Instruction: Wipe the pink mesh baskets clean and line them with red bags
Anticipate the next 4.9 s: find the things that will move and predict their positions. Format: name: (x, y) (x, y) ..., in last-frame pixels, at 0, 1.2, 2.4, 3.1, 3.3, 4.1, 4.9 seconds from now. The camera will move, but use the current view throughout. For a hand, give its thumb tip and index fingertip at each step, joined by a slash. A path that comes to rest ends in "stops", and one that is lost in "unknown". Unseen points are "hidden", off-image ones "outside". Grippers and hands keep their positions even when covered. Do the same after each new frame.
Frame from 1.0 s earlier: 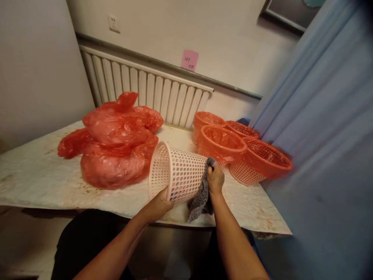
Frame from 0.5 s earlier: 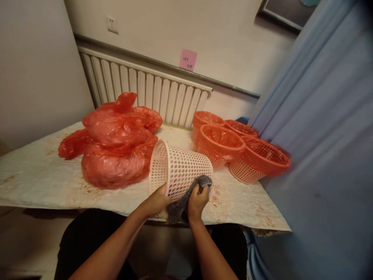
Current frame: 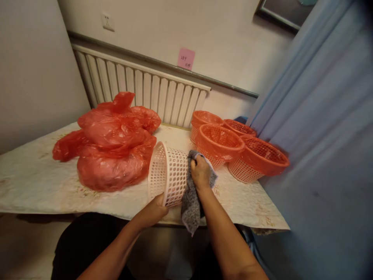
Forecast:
gray cleaning cloth: (193, 194) (199, 191) (175, 213) (195, 196) (202, 194) (173, 202) (175, 200)
left hand: (172, 209)/(184, 193) (169, 210)/(185, 198) (168, 225)/(177, 219) (175, 208)/(183, 182) (173, 207)/(181, 182) (165, 210)/(177, 204) (174, 194)/(179, 178)
right hand: (194, 160)/(193, 160) (200, 171)/(199, 167) (168, 163)/(163, 158) (196, 156)/(193, 155) (212, 159)/(208, 159) (169, 183)/(168, 174) (175, 170)/(172, 165)

